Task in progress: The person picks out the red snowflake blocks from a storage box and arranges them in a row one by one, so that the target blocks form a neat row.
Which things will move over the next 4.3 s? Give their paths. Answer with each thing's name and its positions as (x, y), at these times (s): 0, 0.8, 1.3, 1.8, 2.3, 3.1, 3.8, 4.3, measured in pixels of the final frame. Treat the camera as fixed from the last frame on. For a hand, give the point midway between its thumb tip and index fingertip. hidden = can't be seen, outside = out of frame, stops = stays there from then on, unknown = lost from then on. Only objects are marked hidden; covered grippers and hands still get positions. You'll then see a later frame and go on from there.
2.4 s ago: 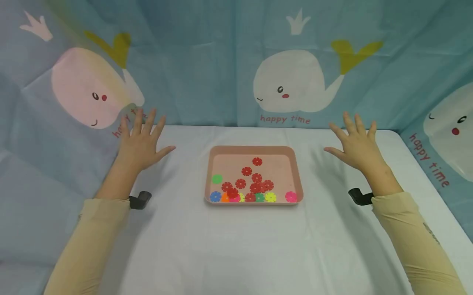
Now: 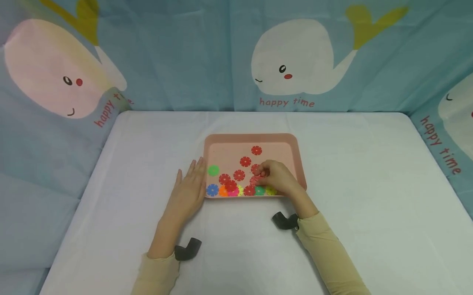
red snowflake block: (261, 179) (259, 178) (274, 162) (290, 153) (306, 153) (305, 161) stops
right hand: (251, 181) (252, 177) (268, 162) (286, 152) (305, 151) (309, 155) (303, 151) (287, 153)

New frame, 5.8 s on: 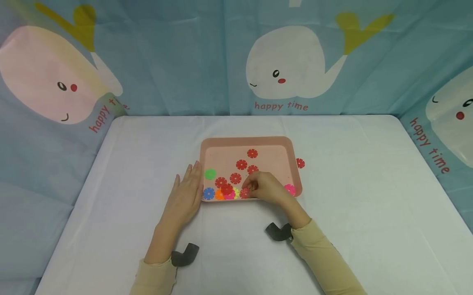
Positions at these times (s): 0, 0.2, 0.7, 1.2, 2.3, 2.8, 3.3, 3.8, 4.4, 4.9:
red snowflake block: (245, 193) (245, 193) (243, 192) (249, 184) (279, 176) (287, 170) (296, 166) (309, 163) stops
right hand: (239, 194) (239, 194) (240, 192) (246, 182) (278, 175) (287, 168) (295, 162) (310, 161) (315, 160) (317, 159)

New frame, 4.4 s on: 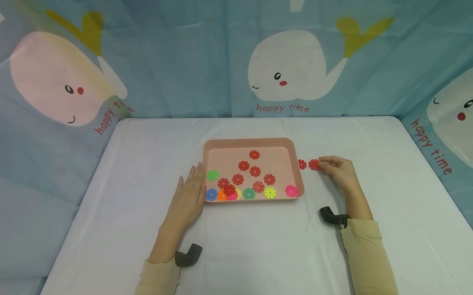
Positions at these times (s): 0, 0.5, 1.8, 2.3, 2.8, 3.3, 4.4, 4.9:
right hand: (317, 161) (319, 160) (311, 158) (285, 163) (260, 164) (233, 175) (224, 192) (226, 188)

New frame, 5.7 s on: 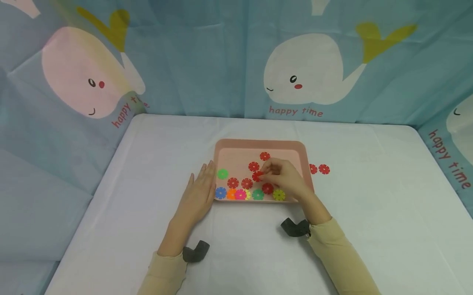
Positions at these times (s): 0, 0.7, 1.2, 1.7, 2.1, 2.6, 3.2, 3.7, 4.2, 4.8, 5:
red snowflake block: (258, 175) (281, 168) (288, 166) (291, 166) (292, 166) (294, 165) (309, 163) (315, 163) (329, 162) (338, 167) (338, 168)
right hand: (256, 175) (280, 168) (289, 165) (292, 165) (293, 166) (294, 165) (308, 163) (314, 163) (329, 163) (338, 167) (339, 168)

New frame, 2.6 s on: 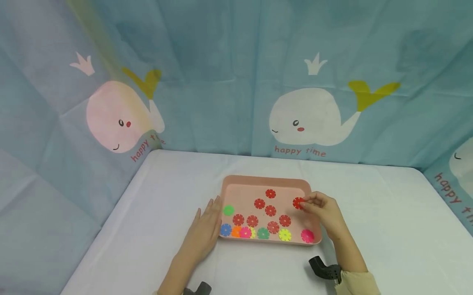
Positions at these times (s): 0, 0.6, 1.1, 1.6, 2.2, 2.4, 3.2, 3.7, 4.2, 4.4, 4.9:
red snowflake block: (299, 203) (313, 201) (320, 202) (334, 202) (343, 207) stops
right hand: (299, 204) (313, 202) (319, 203) (334, 203) (344, 207) (345, 209) (350, 210) (347, 207) (326, 200) (316, 201) (284, 208)

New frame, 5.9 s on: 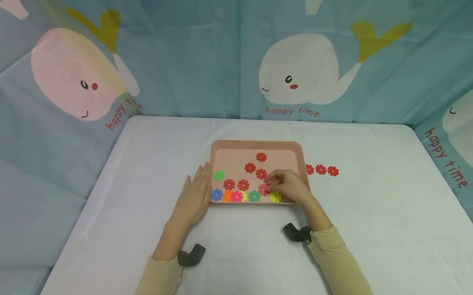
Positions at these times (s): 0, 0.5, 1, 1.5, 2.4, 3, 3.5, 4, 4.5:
red snowflake block: (264, 190) (264, 190) (264, 191) (264, 193) (265, 187) (277, 175) (289, 168) (297, 165) (305, 164)
right hand: (261, 187) (261, 191) (260, 192) (262, 194) (260, 188) (274, 175) (288, 167) (296, 165) (304, 164)

